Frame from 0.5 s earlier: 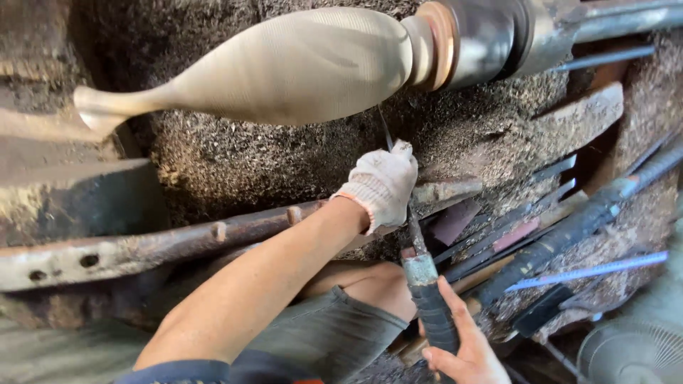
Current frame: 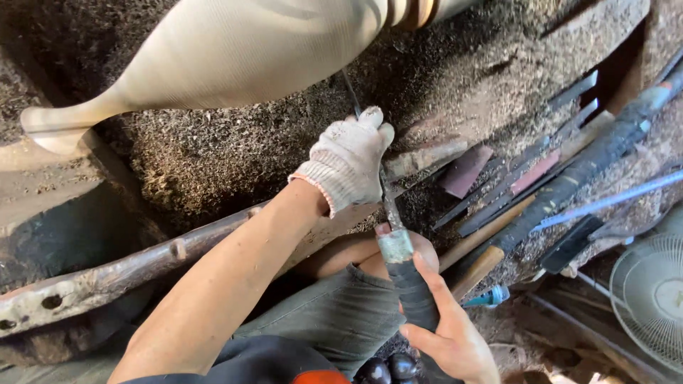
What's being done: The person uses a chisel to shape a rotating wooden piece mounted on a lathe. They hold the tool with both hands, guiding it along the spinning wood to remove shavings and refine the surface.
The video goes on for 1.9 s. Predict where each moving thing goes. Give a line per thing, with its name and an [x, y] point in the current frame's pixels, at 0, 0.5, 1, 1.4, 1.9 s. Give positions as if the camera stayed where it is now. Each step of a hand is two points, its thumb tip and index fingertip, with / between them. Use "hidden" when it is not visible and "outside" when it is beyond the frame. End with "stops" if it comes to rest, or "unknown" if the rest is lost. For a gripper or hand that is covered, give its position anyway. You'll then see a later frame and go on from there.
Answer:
long chisel with black wrapped handle: [395, 244] [407, 242] [424, 234] [421, 239] [406, 245]
right hand: [405, 334]/[415, 256] [422, 325]/[427, 254] [456, 317]/[446, 238] [447, 325]/[445, 244] [422, 327]/[427, 250]

